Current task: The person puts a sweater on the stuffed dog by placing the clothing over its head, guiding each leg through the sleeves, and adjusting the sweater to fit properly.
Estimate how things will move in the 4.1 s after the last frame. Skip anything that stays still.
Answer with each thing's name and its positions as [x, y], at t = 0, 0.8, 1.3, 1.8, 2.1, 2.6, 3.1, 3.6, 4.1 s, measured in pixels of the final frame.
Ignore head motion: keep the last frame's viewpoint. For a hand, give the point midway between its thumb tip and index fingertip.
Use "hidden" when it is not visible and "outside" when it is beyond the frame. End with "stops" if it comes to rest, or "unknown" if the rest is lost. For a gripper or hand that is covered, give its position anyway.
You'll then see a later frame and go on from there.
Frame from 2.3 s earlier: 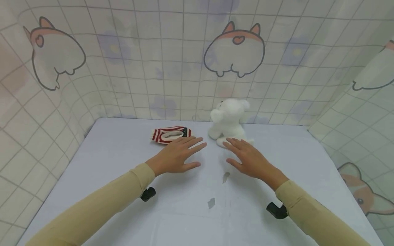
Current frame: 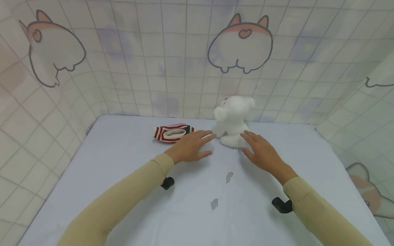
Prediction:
left hand: [213, 144] [218, 141] [218, 138] [217, 136] unknown
right hand: [239, 142] [240, 135] [239, 132] [238, 130] [236, 129] [236, 128] [238, 129] [239, 130] [238, 134]

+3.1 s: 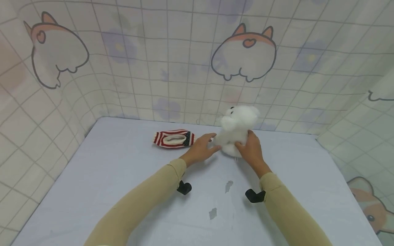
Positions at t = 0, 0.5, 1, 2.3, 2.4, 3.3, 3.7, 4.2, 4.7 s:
white stuffed dog: [235, 131] [236, 132] [237, 134] [226, 127] [227, 127] [234, 128] [237, 131] [236, 132] [232, 133]
right hand: [239, 136] [240, 137] [239, 141] [231, 138] [230, 137] [230, 133] [230, 138] [231, 141] [231, 143]

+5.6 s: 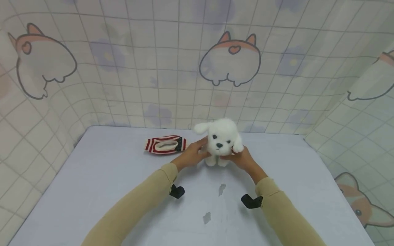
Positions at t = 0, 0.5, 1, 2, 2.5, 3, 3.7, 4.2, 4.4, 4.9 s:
red and white striped sweater: [166, 145] [166, 145] [166, 145] [165, 145] [167, 144] [167, 145] [168, 150] [174, 160] [176, 163] [182, 164]
left hand: [210, 143] [209, 144] [206, 145] [185, 145] [179, 148] [177, 148] [179, 155] [183, 164] [185, 166] [180, 161]
right hand: [221, 148] [221, 151] [223, 151] [229, 156] [223, 161] [217, 165] [208, 167] [196, 166] [194, 166] [189, 163]

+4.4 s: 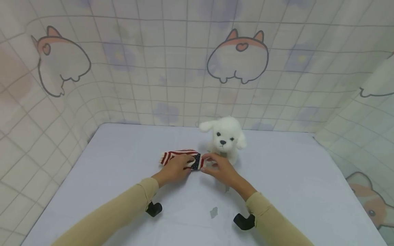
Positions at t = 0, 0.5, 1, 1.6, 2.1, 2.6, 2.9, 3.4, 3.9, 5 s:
red and white striped sweater: [183, 159] [189, 160] [186, 160] [185, 163] [186, 164] [191, 166] [193, 166] [199, 167] [204, 168] [219, 150]
left hand: [193, 163] [188, 157] [180, 153] [178, 155] [180, 155] [185, 155] [188, 159] [191, 161] [199, 164] [209, 146]
right hand: [201, 162] [196, 159] [193, 153] [191, 155] [192, 154] [199, 155] [199, 160] [205, 163] [206, 165] [227, 152]

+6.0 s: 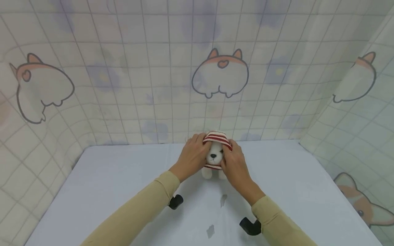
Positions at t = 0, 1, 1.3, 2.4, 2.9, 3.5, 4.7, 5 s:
red and white striped sweater: [217, 141] [218, 142] [225, 148] [226, 157] [213, 165] stops
left hand: [207, 144] [205, 150] [209, 151] [203, 153] [209, 153] [204, 150] [208, 165] [206, 165]
right hand: [222, 150] [220, 154] [221, 154] [219, 156] [223, 156] [221, 154] [213, 137] [215, 136]

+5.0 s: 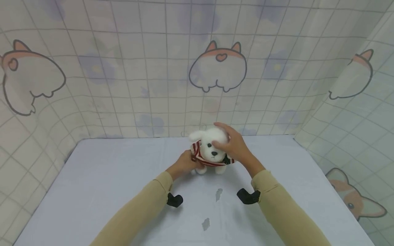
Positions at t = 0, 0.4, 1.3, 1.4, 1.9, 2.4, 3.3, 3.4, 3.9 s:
white stuffed dog: [212, 150] [214, 150] [212, 155] [210, 156] [207, 163] stops
left hand: [202, 160] [199, 155] [194, 152] [193, 152] [193, 153] stops
right hand: [212, 132] [218, 133] [226, 148] [226, 152] [226, 157] [228, 149] [214, 141] [212, 142] [209, 148]

